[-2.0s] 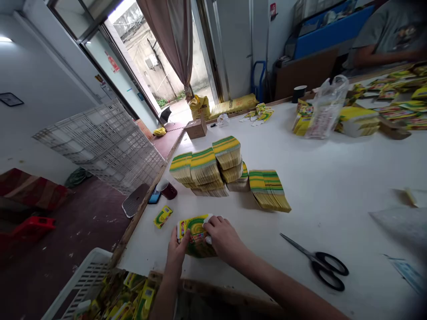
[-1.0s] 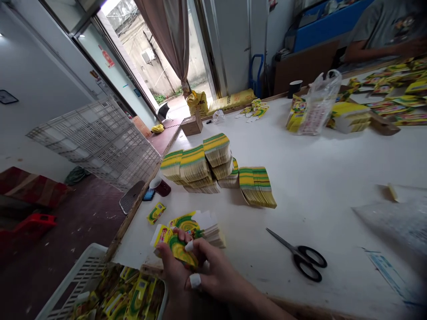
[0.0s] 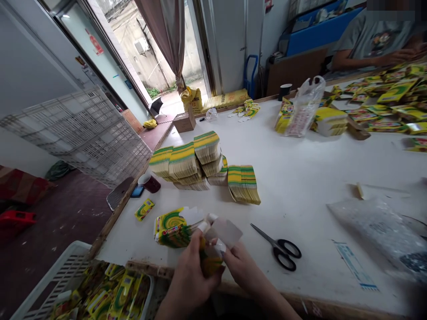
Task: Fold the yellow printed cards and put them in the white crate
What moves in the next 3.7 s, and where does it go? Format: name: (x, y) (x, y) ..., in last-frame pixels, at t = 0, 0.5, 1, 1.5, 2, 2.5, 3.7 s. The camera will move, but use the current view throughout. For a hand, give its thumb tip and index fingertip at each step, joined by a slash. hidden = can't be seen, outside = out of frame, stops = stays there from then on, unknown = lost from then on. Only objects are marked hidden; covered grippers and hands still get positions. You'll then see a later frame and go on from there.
yellow printed card: (213, 249) (200, 253) (195, 252) (193, 251) (188, 254) (181, 258) (175, 256)
left hand: (216, 265)/(201, 229) (205, 271)/(210, 242) (200, 257)/(196, 236) (200, 264)/(189, 226) (193, 264)/(186, 235) (184, 268)/(177, 239) (161, 253)/(152, 238)
right hand: (216, 238)/(210, 217) (203, 265)/(193, 229) (202, 263)/(188, 232) (209, 260)/(194, 264) (205, 260)/(188, 260) (187, 273)/(180, 259) (187, 263)/(183, 240)

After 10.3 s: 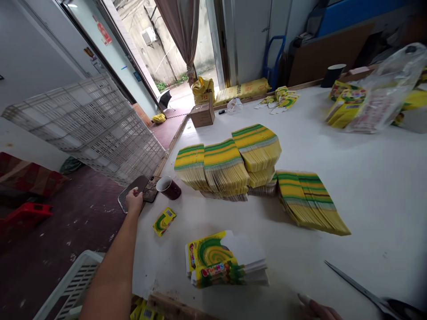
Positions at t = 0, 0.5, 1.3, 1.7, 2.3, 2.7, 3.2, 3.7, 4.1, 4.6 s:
folded yellow printed card box: (164, 220) (165, 218) (170, 304) outside outside outside stops
yellow printed card: (217, 250) (217, 250) (217, 250) (217, 250) (217, 250) (221, 259) (217, 254) (201, 313) outside outside
left hand: (144, 189)/(139, 187) (165, 217)/(165, 215) (150, 299)/(171, 286) outside outside/(184, 295) (188, 289)/(173, 272) outside/(155, 307) outside outside outside

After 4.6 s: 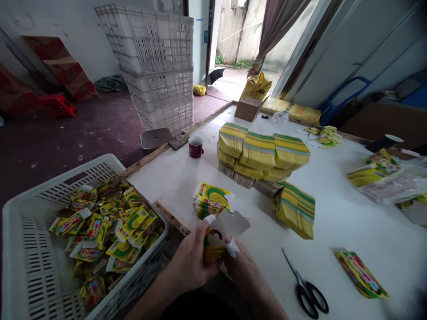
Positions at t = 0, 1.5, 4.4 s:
yellow printed card: (219, 238) (208, 239) hidden
yellow printed card: hidden (214, 196) (194, 225)
left hand: (216, 257)/(212, 220) (206, 251)/(203, 219) (183, 232)/(199, 212)
right hand: (227, 236)/(215, 225) (220, 254)/(213, 242) (201, 251)/(205, 228)

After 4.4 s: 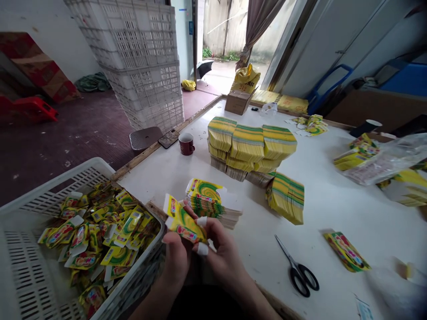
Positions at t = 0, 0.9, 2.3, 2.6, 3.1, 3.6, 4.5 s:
yellow printed card: (185, 222) (216, 245) (207, 236) (205, 238) (201, 230) (201, 230) hidden
left hand: (172, 231)/(190, 209) (208, 261)/(214, 227) (203, 248)/(206, 217) (203, 250)/(206, 218) (192, 224)/(184, 211) (193, 223)/(186, 211) unknown
right hand: (194, 247)/(197, 225) (210, 237)/(204, 218) (218, 246)/(208, 233) (216, 248)/(208, 241) (214, 245)/(209, 231) (214, 249)/(211, 233) (223, 203)/(218, 189)

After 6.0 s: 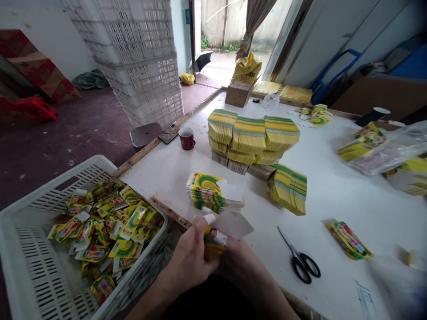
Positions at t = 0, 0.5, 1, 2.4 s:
yellow printed card: (217, 236) (208, 223) (202, 226) hidden
yellow printed card: (208, 183) (208, 183) (208, 183) (200, 190)
left hand: (214, 250)/(212, 218) (206, 231)/(188, 205) (196, 222)/(182, 204) (188, 221)/(185, 200)
right hand: (216, 228)/(209, 207) (225, 228)/(219, 208) (217, 235)/(210, 223) (214, 209)/(218, 190)

